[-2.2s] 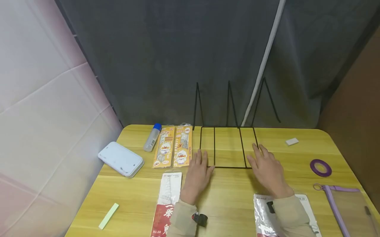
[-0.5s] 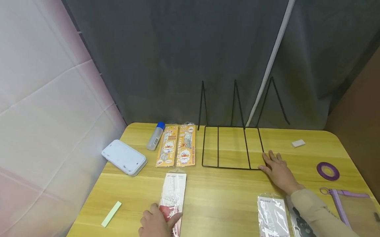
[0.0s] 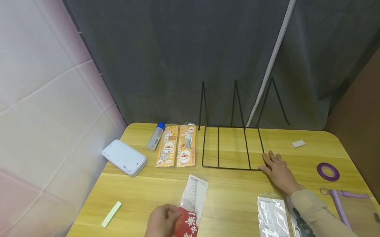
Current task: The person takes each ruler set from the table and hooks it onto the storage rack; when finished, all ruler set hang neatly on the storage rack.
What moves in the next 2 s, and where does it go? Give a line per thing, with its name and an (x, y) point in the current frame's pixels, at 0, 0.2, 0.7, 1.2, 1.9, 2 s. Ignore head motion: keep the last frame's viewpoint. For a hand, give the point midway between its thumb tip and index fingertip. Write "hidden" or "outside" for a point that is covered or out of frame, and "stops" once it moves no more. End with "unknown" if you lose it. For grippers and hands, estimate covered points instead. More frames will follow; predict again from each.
red and white ruler set pack: (191, 208) (197, 202) (185, 172) (188, 167) (192, 130) (194, 123)
left hand: (173, 210) (179, 204) (164, 180) (167, 174) (173, 135) (176, 129)

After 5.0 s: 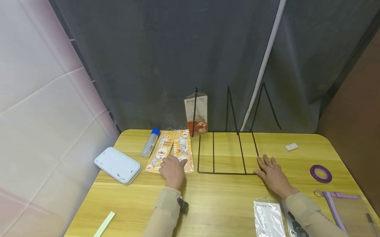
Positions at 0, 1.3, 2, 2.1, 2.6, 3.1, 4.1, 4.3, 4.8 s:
orange duck ruler set pack: (183, 151) (176, 170) (220, 168) (222, 169) (219, 165) (219, 165) (219, 166) (218, 166) (219, 128)
left hand: (171, 161) (159, 175) (190, 181) (192, 179) (189, 177) (189, 176) (189, 177) (189, 176) (195, 138)

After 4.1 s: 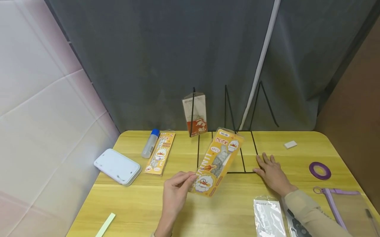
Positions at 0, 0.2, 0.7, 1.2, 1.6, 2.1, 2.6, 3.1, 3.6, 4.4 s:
orange duck ruler set pack: (217, 163) (216, 163) (217, 126) (222, 117) (225, 117) stops
left hand: (188, 175) (188, 174) (194, 138) (203, 129) (206, 131) (204, 130) (186, 147) (149, 160) (148, 165) (148, 164)

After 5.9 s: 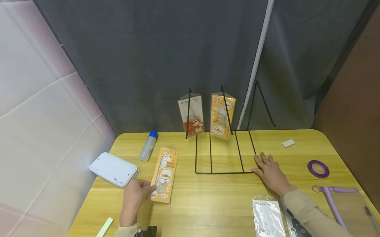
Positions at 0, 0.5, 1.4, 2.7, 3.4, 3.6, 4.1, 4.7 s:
orange duck ruler set pack: (164, 176) (207, 188) (244, 159) (240, 135) (248, 116) (252, 117) (254, 114) (256, 116)
left hand: (147, 186) (182, 202) (212, 175) (211, 149) (224, 134) (230, 134) (236, 132) (229, 141)

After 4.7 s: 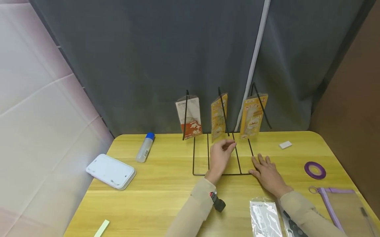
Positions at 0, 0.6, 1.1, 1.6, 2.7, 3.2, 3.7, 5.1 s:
red and white ruler set pack: (265, 222) (265, 222) (265, 222) (265, 222) (265, 224) (263, 219) (279, 183) (251, 128)
left hand: (226, 142) (185, 162) (187, 166) stops
right hand: (242, 164) (242, 164) (242, 164) (242, 164) (265, 227) (262, 212) (278, 168) (258, 118)

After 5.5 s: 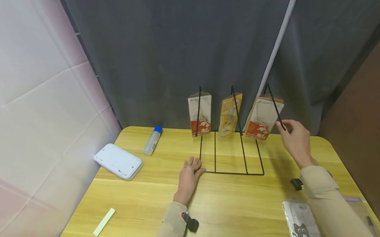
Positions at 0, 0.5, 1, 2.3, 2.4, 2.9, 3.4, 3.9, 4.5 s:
white ruler set pack with black cats: (302, 224) (301, 225) (301, 226) (260, 168) (258, 164) (241, 127) (230, 123) (231, 119) (231, 119)

